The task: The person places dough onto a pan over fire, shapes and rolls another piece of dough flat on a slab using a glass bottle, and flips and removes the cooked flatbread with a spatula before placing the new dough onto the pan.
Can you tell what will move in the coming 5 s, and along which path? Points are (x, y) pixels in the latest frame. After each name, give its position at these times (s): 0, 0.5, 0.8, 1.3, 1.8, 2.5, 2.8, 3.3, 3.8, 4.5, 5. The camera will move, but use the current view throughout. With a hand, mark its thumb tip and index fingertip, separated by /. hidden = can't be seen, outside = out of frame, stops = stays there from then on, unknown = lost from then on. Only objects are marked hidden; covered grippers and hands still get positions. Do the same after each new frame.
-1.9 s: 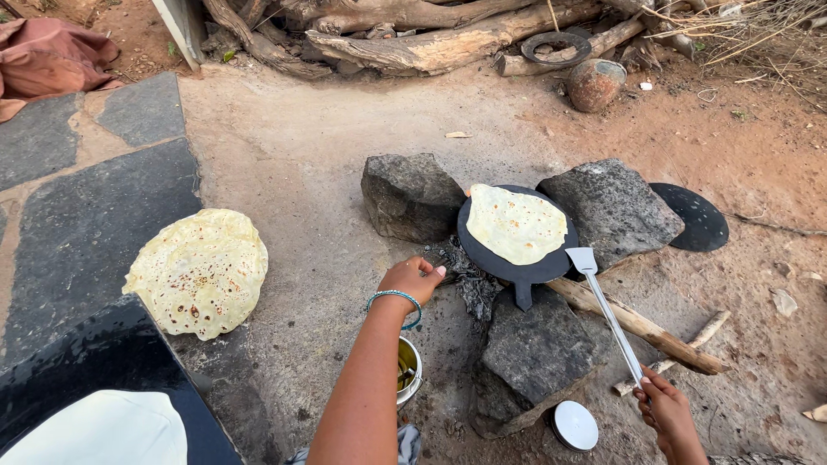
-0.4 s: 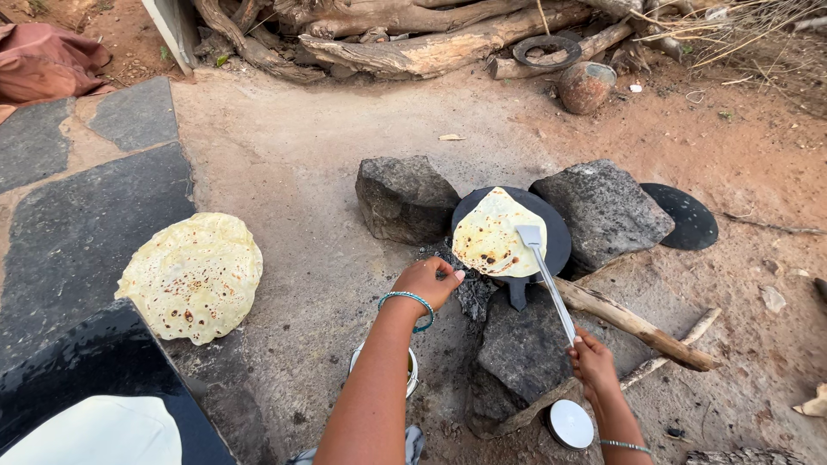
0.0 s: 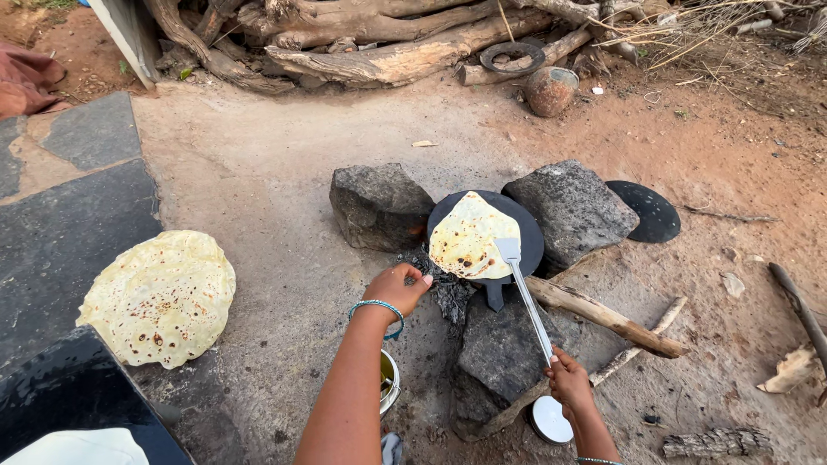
long metal spatula: (529, 302) (537, 320) (543, 318) (534, 331) (503, 258) (520, 268) (531, 286) (536, 301) (569, 318) (511, 289) (486, 260)
brown-spotted cooked flatbread: (474, 239) (475, 236) (475, 236) (475, 236) (475, 236) (475, 236) (475, 236) (475, 236) (475, 236) (479, 236) (444, 214)
left hand: (431, 279)/(418, 283) (432, 278)/(419, 282) (435, 280)/(420, 284) (435, 279)/(412, 256) (434, 277)/(413, 255) (435, 280)/(414, 257) (425, 272)/(403, 249) (424, 276)/(403, 252) (415, 278)/(394, 255) (402, 253)/(387, 260) (180, 245)/(192, 251)
right hand: (552, 355)/(549, 344) (568, 386)/(564, 375) (571, 383)/(566, 369) (564, 402)/(560, 387) (530, 313)/(528, 299) (543, 314)/(541, 298) (554, 338)/(553, 322) (562, 356)/(560, 339) (606, 385)/(602, 366) (537, 333)/(532, 326) (529, 308)/(523, 299)

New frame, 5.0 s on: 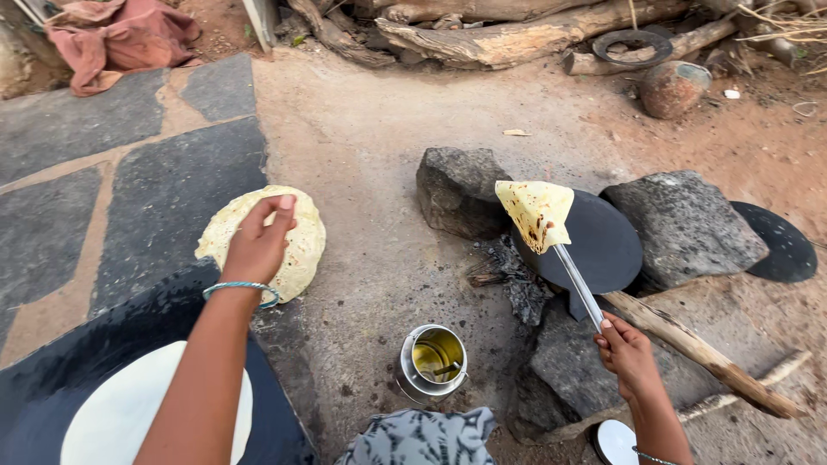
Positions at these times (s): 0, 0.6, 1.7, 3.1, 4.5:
long metal spatula: (569, 265) (321, 262) (295, 243) (268, 268) (268, 268)
brown-spotted cooked flatbread: (536, 211) (242, 241) (233, 247) stops
left hand: (293, 201)/(297, 209) (40, 346)/(59, 341) (13, 403)/(34, 399) (308, 301)/(306, 299) (238, 315)/(244, 314)
right hand: (604, 322)/(596, 312) (374, 287)/(368, 286) (350, 280)/(343, 277) (412, 349)/(412, 344) (325, 282)/(333, 283)

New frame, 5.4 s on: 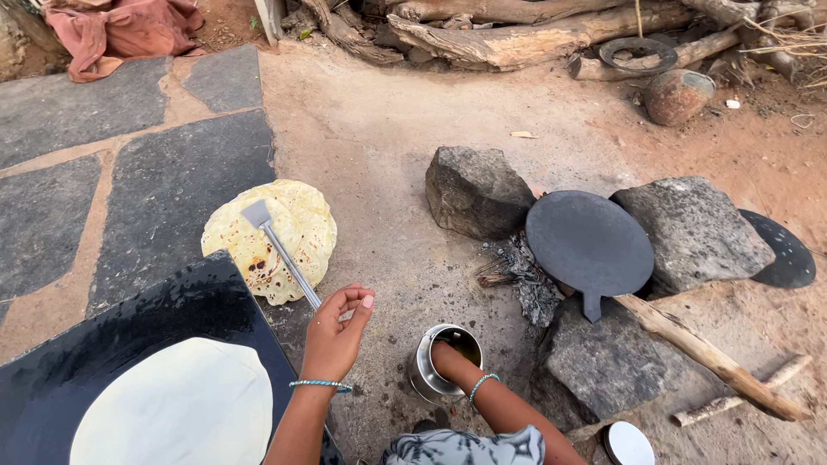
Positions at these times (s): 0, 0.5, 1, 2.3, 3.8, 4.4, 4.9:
white rolled raw dough sheet: (174, 413) (174, 413) (174, 413) (174, 413) (166, 438) (146, 449) outside
left hand: (369, 300)/(370, 298) (402, 271)/(407, 275) (521, 196)/(508, 193) (342, 215)/(338, 220) (176, 343)/(166, 336) (110, 422)/(108, 414) (74, 423)/(85, 427)
right hand: (433, 372)/(427, 369) (462, 305)/(459, 303) (597, 202)/(587, 194) (516, 188)/(511, 187) (179, 365)/(176, 350) (143, 368)/(143, 372) (178, 348)/(180, 348)

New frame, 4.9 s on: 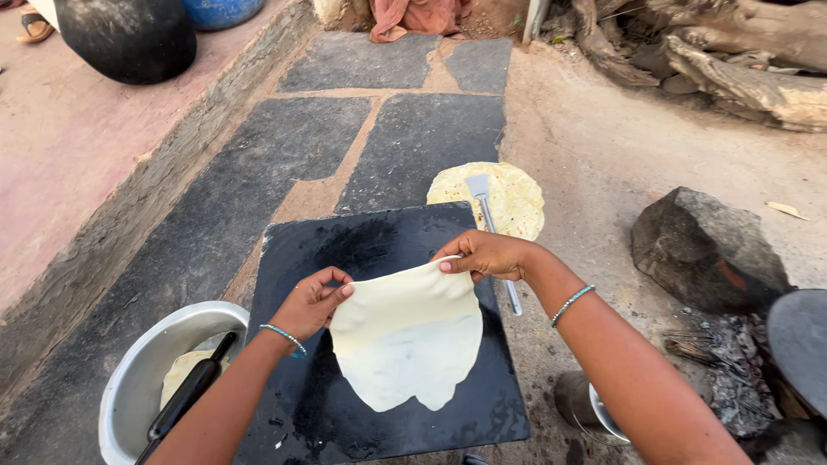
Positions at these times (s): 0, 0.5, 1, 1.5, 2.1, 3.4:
long metal spatula: (491, 227) (491, 227) (491, 227) (491, 227) (491, 227) (507, 247)
white rolled raw dough sheet: (407, 333) (561, 351) outside outside outside outside
left hand: (353, 286)/(354, 292) (452, 252)/(443, 261) outside outside (802, 401)/(782, 368) (585, 253)/(570, 249)
right hand: (439, 267)/(428, 268) (581, 282)/(553, 279) outside outside outside (510, 293)/(518, 297)

